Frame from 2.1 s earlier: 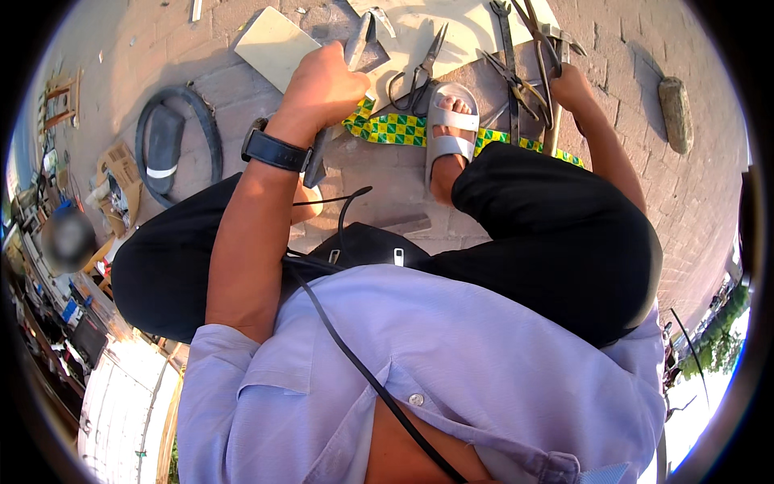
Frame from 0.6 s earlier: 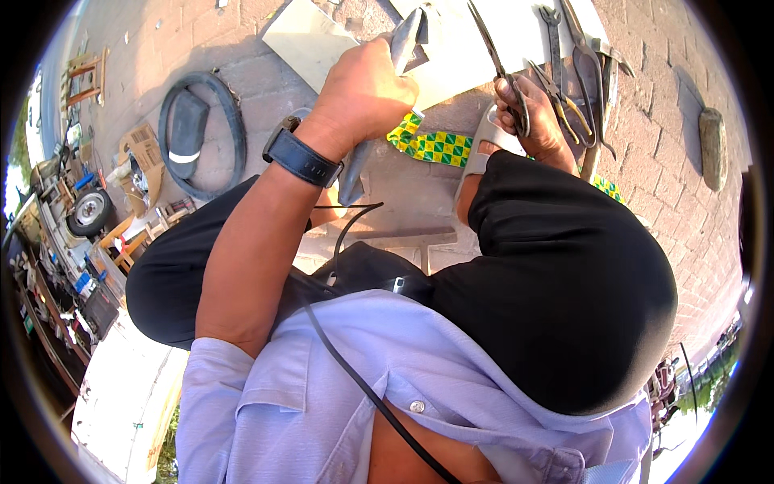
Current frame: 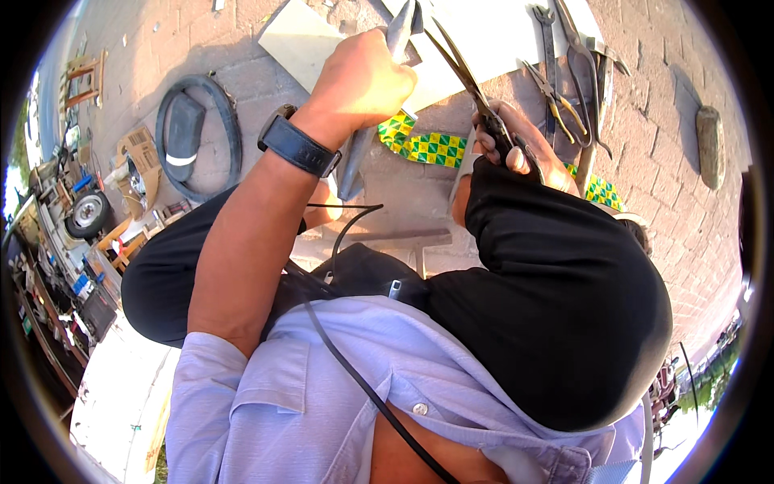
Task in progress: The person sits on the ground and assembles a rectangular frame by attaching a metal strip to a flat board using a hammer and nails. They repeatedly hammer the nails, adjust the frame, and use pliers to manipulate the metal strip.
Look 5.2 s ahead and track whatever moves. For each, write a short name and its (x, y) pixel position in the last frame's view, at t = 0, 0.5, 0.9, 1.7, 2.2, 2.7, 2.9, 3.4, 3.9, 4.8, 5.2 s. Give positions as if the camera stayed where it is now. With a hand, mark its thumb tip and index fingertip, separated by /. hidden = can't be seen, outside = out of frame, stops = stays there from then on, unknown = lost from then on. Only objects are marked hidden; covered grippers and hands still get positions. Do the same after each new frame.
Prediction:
cream sheet with folded metal edges: (375, 97) (380, 95) (393, 112) (394, 117) (389, 117) (387, 116) (387, 118) (381, 117) (341, 105) (322, 120) (314, 87)
black loop-handled scissors: (479, 99) (466, 72) (471, 71) (466, 59) (470, 60) (469, 56) (467, 54) (498, 60) (477, 71) (484, 80) (484, 80)
left hand: (399, 73)/(378, 65) (394, 77)/(389, 73) (419, 85)/(398, 77) (423, 99)/(398, 81) (414, 93)/(392, 81) (413, 92)/(391, 79) (412, 92)/(392, 79) (408, 97)/(387, 83) (360, 78)/(356, 63) (349, 106)/(357, 75) (301, 76)/(303, 68)
right hand: (520, 159)/(475, 120) (448, 112)/(464, 77) (459, 111)/(464, 78) (461, 100)/(480, 77) (469, 100)/(486, 81) (477, 92)/(485, 69) (478, 89)/(480, 56) (488, 75)/(503, 66) (482, 87)/(488, 78) (363, 49)/(365, 46) (455, 36)/(459, 29)

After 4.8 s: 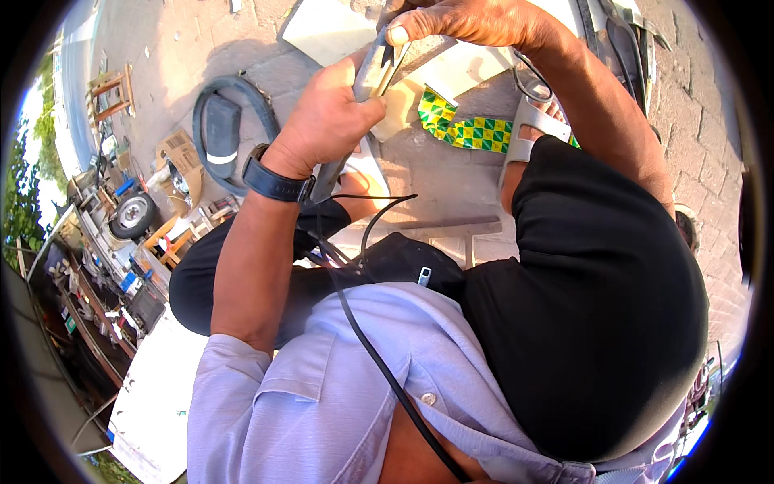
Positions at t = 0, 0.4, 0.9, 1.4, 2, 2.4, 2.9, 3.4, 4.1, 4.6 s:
cream sheet with folded metal edges: (357, 115) (345, 80) (380, 59) (420, 46) (427, 39) (431, 39) (414, 33) (420, 43) (411, 27) (433, 70)
black loop-handled scissors: (522, 63) (522, 63) (522, 63) (522, 46) (564, 27) (560, 33) stops
claw hammer: (641, 67) (641, 67) (641, 67) (641, 67) (641, 67) (644, 101) (645, 94) (658, 98) hidden (706, 135)
left hand: (384, 98)/(389, 65) (329, 71)/(331, 62) (347, 20)/(349, 14) outside (430, 3)/outside outside (435, 1)/outside outside (413, 2)/outside (437, 56)/(423, 34)
right hand: (388, 39)/(391, 34) (488, 15)/(492, 6) (626, 93)/(639, 83) (543, 87)/(552, 66) (579, 72)/(589, 57) (648, 101)/(650, 106) (647, 98)/(646, 100) (654, 90)/(656, 95) unknown

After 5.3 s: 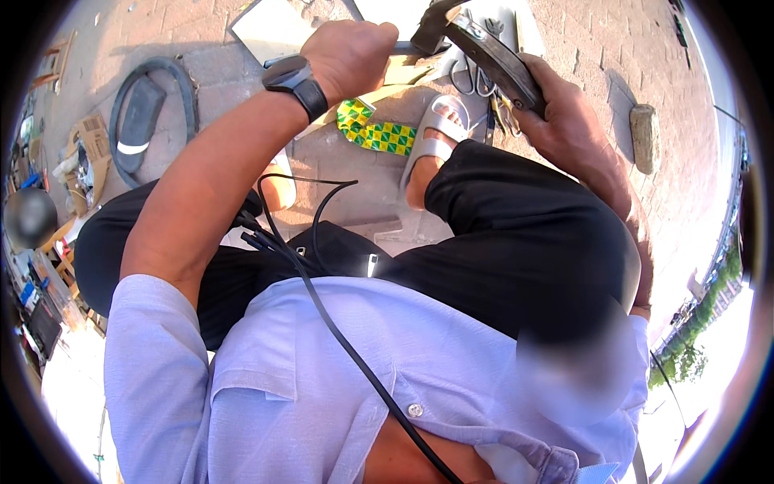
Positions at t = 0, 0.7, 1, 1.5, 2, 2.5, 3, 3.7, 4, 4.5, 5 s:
cream sheet with folded metal edges: (363, 73) (364, 75) (363, 74) (364, 73) (363, 71) (358, 73) (354, 69) (347, 67) (351, 60) (357, 36) (376, 40)
claw hammer: (502, 70) (495, 75) (503, 70) (494, 77) (515, 68) (490, 67) (488, 49) (448, 53) (454, 52) (443, 28) (472, 40)
left hand: (379, 59)/(375, 43) (379, 53)/(372, 41) (380, 55)/(373, 41) (384, 51)/(377, 37) (383, 53)/(377, 38) (383, 50)/(374, 38) (332, 55)/(323, 41) (325, 46)/(321, 37) (327, 38)/(322, 24) (325, 15)/outside (355, 9)/outside
right hand: (523, 103)/(524, 56) (510, 110)/(512, 63) (510, 107)/(517, 60) (507, 114)/(512, 69) (510, 105)/(517, 63) (509, 108)/(513, 74) (499, 89)/(504, 51) (476, 82)/(471, 47) (481, 83)/(479, 47) (450, 49)/(456, 28) (460, 48)/(472, 41)

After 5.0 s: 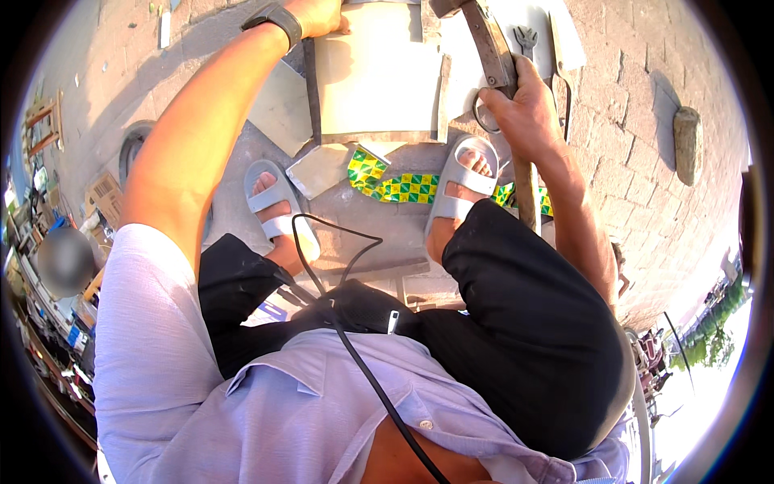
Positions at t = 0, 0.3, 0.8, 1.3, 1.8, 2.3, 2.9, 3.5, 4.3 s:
cream sheet with folded metal edges: (377, 75) (380, 83) (380, 83) (380, 83) (380, 83) (380, 83) (382, 95) (387, 87) (372, 110)
claw hammer: (499, 70) (483, 60) (459, 60) (452, 66) (459, 64) (513, 76) (511, 103) (523, 108) (527, 138)
left hand: (347, 30)/(345, 9) (395, 51)/(370, 6) (407, 60)/(373, 14) (394, 53)/(375, 15) (393, 49)/(375, 15) (391, 49)/(372, 14) (376, 44)/(369, 8) (365, 46)/(353, 10) (370, 79)/(364, 40)
right hand: (484, 87)/(499, 69) (472, 80)/(488, 55) (457, 82)/(469, 47) (455, 85)/(462, 52) (464, 90)/(470, 54) (496, 87)/(503, 78) (498, 103)/(498, 102) (508, 110)/(507, 106) (506, 176)/(505, 141)

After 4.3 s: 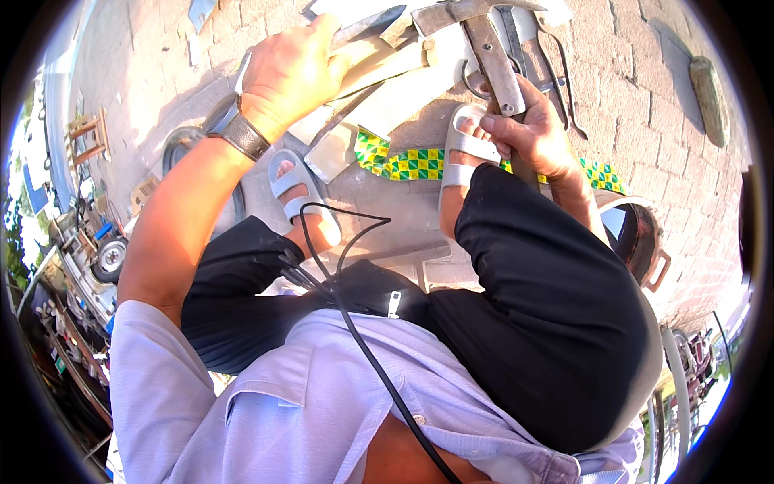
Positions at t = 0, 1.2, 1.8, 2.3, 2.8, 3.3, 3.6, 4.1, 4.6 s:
claw hammer: (502, 82) (515, 76) (522, 73) (533, 67) (522, 72) (534, 63) (507, 72) (509, 71) (533, 82)
left hand: (342, 54)/(331, 25) (351, 56)/(333, 34) (349, 61)/(338, 34) (346, 59)/(336, 34) (348, 61)/(339, 40) (357, 59)/(339, 39) (356, 58)/(339, 39) (356, 56)/(341, 34) (346, 55)/(334, 27)
right hand: (487, 121)/(485, 91) (498, 121)/(498, 90) (517, 109)/(518, 72) (519, 102)/(524, 62) (521, 102)/(530, 58) (509, 92)/(526, 44) (509, 99)/(518, 52) (510, 100)/(512, 50) (511, 115)/(526, 64)

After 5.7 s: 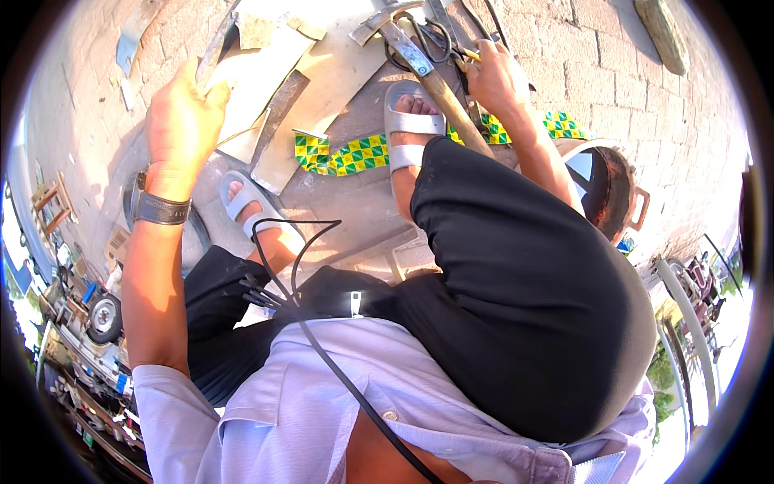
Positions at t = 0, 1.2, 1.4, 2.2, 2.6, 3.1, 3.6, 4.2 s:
cream sheet with folded metal edges: (246, 79) (247, 86) (260, 84) (280, 44) (290, 34) (299, 38) (295, 45) (311, 34)
yellow-handled pliers: (463, 52) (318, 74) (405, 32) (457, 65) (457, 65) (457, 65) (457, 65) hidden
long-handled tin snips: (480, 10) (480, 10) (480, 10) outside outside outside (490, 19) outside
left hand: (224, 80)/(195, 60) (233, 73)/(215, 67) (255, 81)/(237, 77) outside outside outside outside outside
right hand: (464, 66)/(478, 51) (373, 132)/(322, 103) (426, 82)/(394, 67) (510, 60)/(525, 44) (518, 57)/(525, 48) (481, 46)/(464, 43) (471, 74)/(463, 73) (469, 89)/(452, 51)

